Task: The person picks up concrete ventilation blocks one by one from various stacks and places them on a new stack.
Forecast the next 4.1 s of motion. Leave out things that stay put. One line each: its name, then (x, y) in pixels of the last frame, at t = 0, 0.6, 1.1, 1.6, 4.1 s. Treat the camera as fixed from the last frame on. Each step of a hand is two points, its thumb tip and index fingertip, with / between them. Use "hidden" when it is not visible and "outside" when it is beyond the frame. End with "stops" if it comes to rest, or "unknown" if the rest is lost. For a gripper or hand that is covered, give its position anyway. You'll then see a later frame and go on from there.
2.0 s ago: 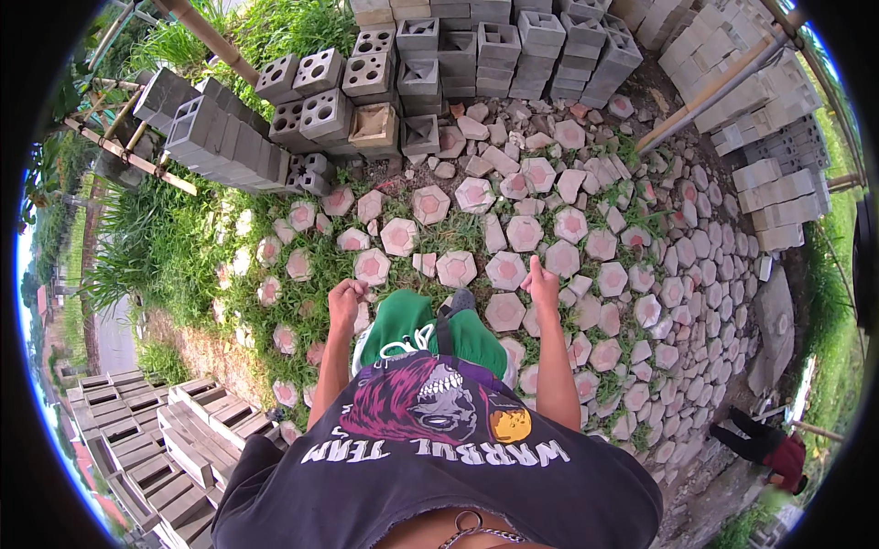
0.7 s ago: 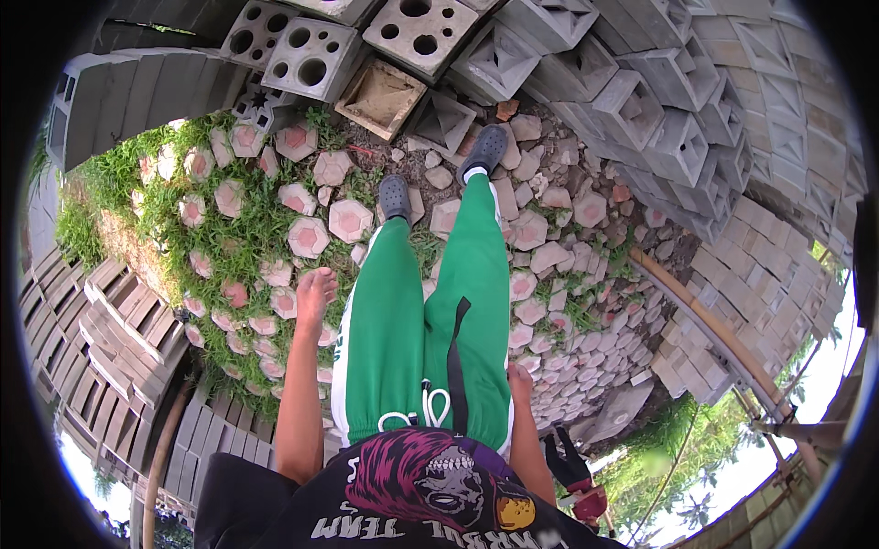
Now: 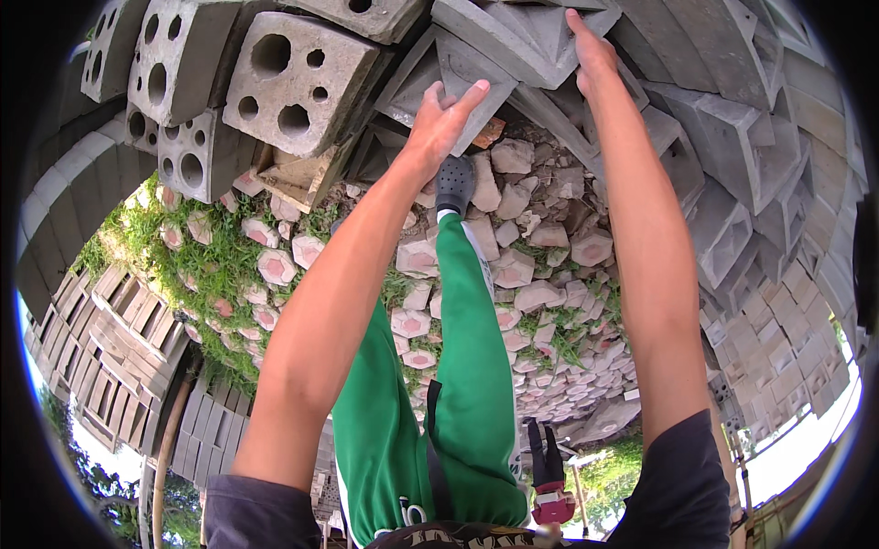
square concrete ventilation block with triangular facets: (529, 33) (524, 77) (317, 397) (293, 479) (306, 502)
left hand: (479, 91)/(431, 91) (504, 100)/(466, 91) (342, 385)/(367, 352) (292, 459)/(307, 439) (328, 498)/(319, 489)
right hand: (568, 17)/(574, 34) (567, 101)/(581, 94) (415, 344)/(424, 311) (283, 452)/(273, 433) unknown

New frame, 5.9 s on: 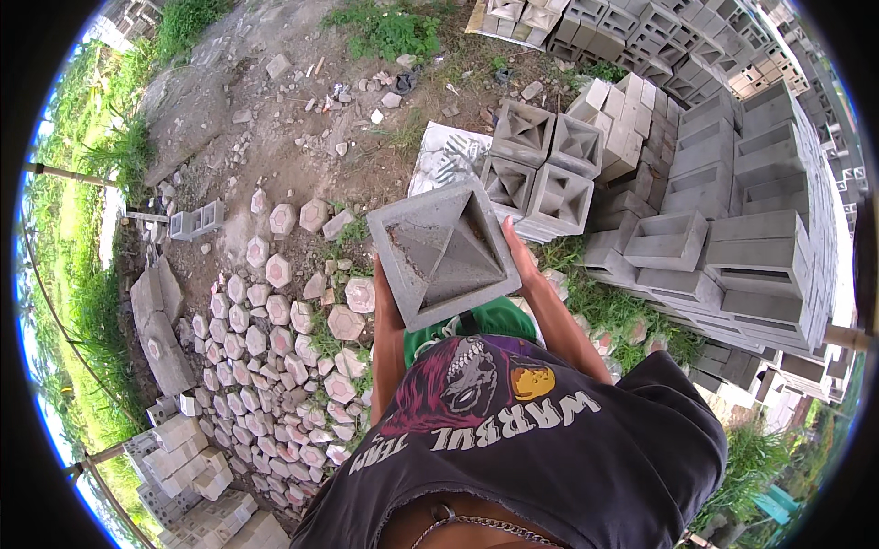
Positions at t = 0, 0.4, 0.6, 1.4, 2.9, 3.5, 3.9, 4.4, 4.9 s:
square concrete ventilation block with triangular facets: (445, 251) (458, 195) (454, 170) (471, 183) (498, 196) (502, 192) (508, 190) stops
left hand: (378, 251)/(399, 236) (403, 169)/(429, 171) (408, 136)/(430, 142) (472, 133)/(473, 160) (474, 176)/(464, 178) (474, 178)/(470, 175) (481, 171)/(477, 169) stops
right hand: (510, 217)/(478, 225) (525, 196)/(497, 195) (513, 184)/(489, 183) (473, 212)/(486, 221) (472, 213)/(482, 234) (481, 209)/(496, 228) (487, 204)/(502, 222) stops

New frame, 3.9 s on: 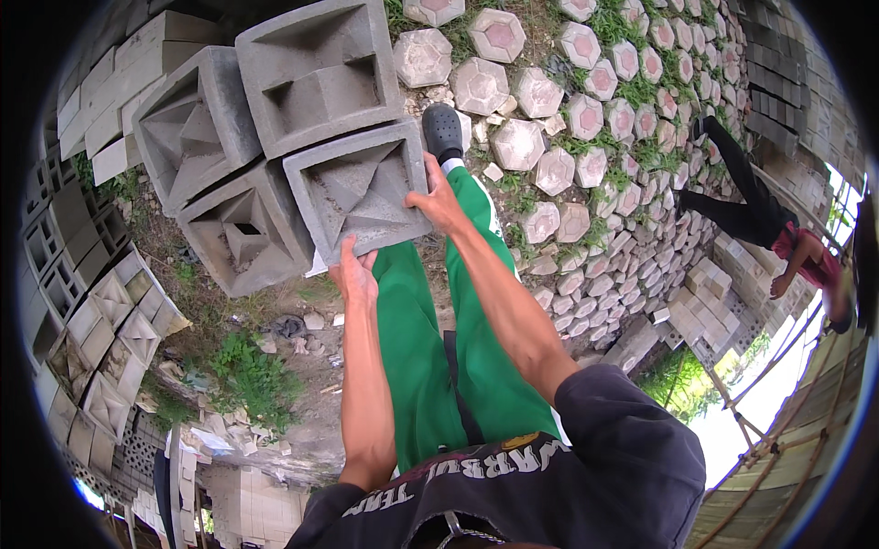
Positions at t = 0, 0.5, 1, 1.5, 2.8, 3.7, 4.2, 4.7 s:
left hand: (353, 239)/(347, 237) (350, 238)/(349, 235) (342, 234)/(344, 230) (438, 239)/(442, 241) outside unknown
right hand: (407, 203)/(413, 150) (404, 204)/(414, 154) (394, 199)/(408, 147) (432, 221)/(426, 216) (748, 99)/(730, 105) (801, 100)/(791, 99) (804, 98)/(799, 96) (798, 91)/(791, 86)

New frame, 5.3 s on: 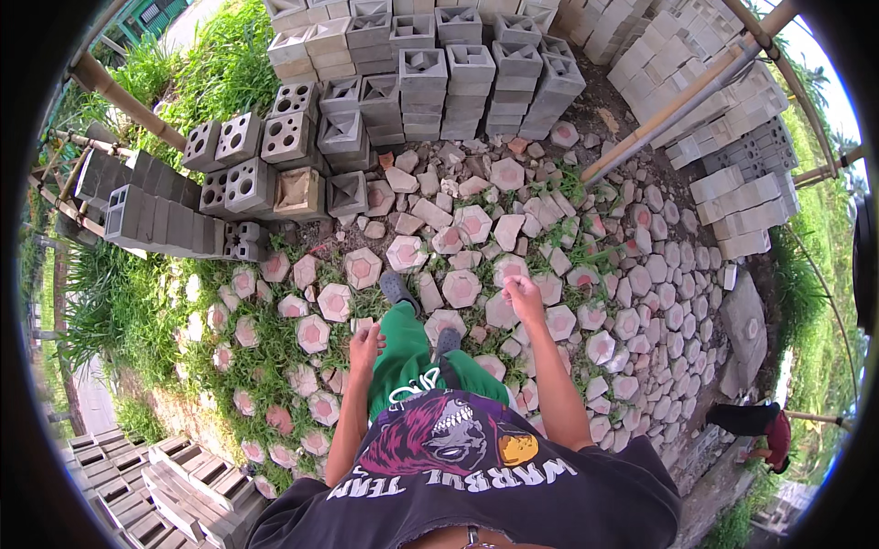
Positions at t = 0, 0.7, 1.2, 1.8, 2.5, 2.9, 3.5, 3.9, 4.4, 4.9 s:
square concrete ventilation block with curved checker pattern: (423, 69) (423, 69) (423, 69) (424, 74) (399, 154) (368, 237) (302, 369) (270, 420) (297, 483) (319, 539)
left hand: (376, 325)/(381, 332) (340, 180)/(345, 189) (392, 114)/(391, 134) (410, 62)/(405, 75) (388, 167)/(374, 184) (356, 283)/(369, 285) (341, 416)/(352, 399) (323, 449)/(330, 427) (349, 501)/(346, 477) outside/(361, 532)
right hand: (508, 279)/(506, 282) (483, 208)/(485, 215) (457, 91)/(467, 102) (440, 77)/(453, 93) (429, 146)/(424, 169) (366, 192)/(376, 213) (259, 343)/(281, 354) (235, 415)/(261, 417) (261, 477)/(285, 473) (280, 525)/(299, 520)

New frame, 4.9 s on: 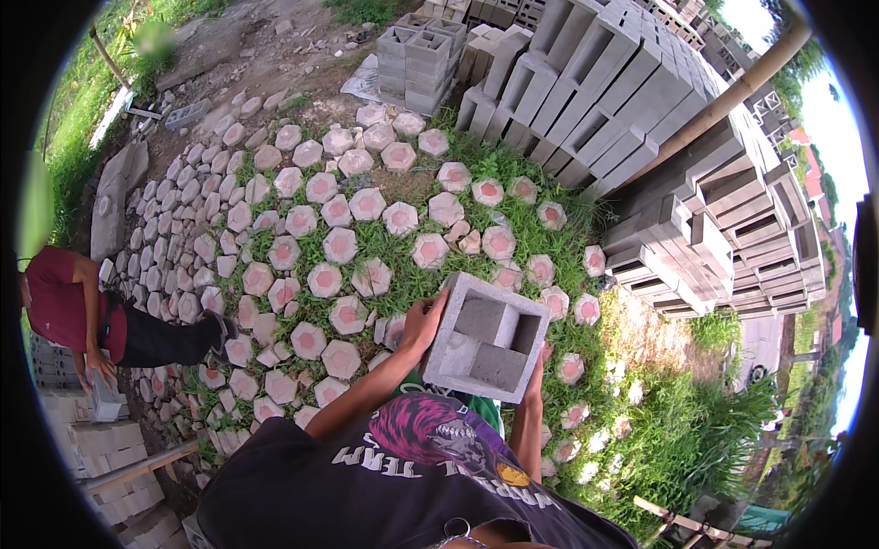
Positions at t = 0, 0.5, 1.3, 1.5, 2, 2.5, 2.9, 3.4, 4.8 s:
square concrete ventilation block with curved checker pattern: (486, 338) (516, 236) (506, 124) (492, 108) (453, 68) (424, 38) (389, 19) (348, 9) outside
left hand: (446, 293)/(441, 307) (458, 209)/(467, 228) (461, 105)/(467, 132) (449, 94)/(456, 118) (410, 65)/(422, 82) (378, 48)/(392, 56) (351, 25)/(363, 33) (315, 12)/(326, 18) outside
right hand: (544, 343)/(521, 331) (564, 231)/(537, 231) (553, 123)/(530, 129) unknown

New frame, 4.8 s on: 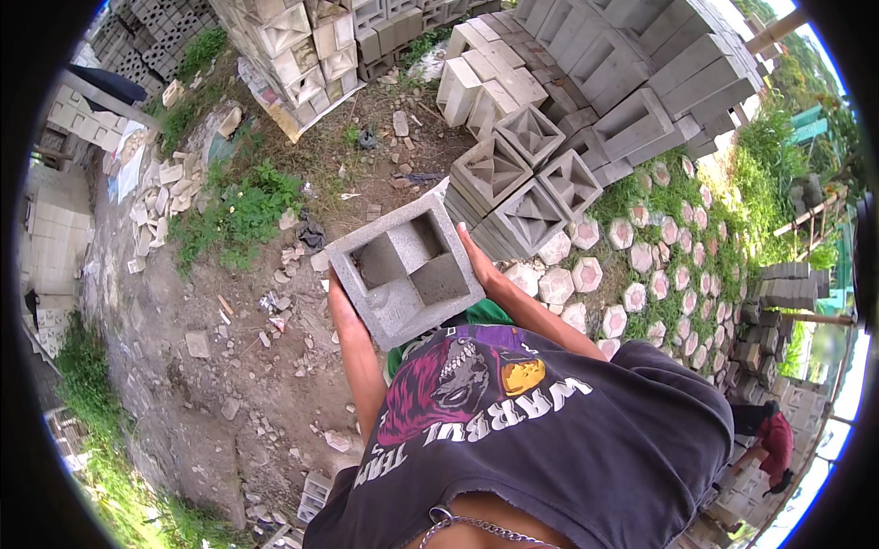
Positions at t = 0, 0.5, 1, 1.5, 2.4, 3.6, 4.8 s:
square concrete ventilation block with curved checker pattern: (405, 270) (437, 232) (477, 185) (476, 140) (515, 134) (524, 133) (528, 126)
left hand: (331, 262)/(354, 248) (386, 179)/(410, 187) (456, 166)/(456, 166) (467, 115)/(468, 120) (503, 121)/(495, 123) (510, 100)/(517, 114) (485, 115)/(477, 136)
right hand: (462, 227)/(442, 238) (503, 231)/(479, 233) (533, 210)/(501, 205) (511, 176)/(490, 176) (531, 145)/(533, 162) (536, 142)/(545, 161) (499, 161)/(502, 182)

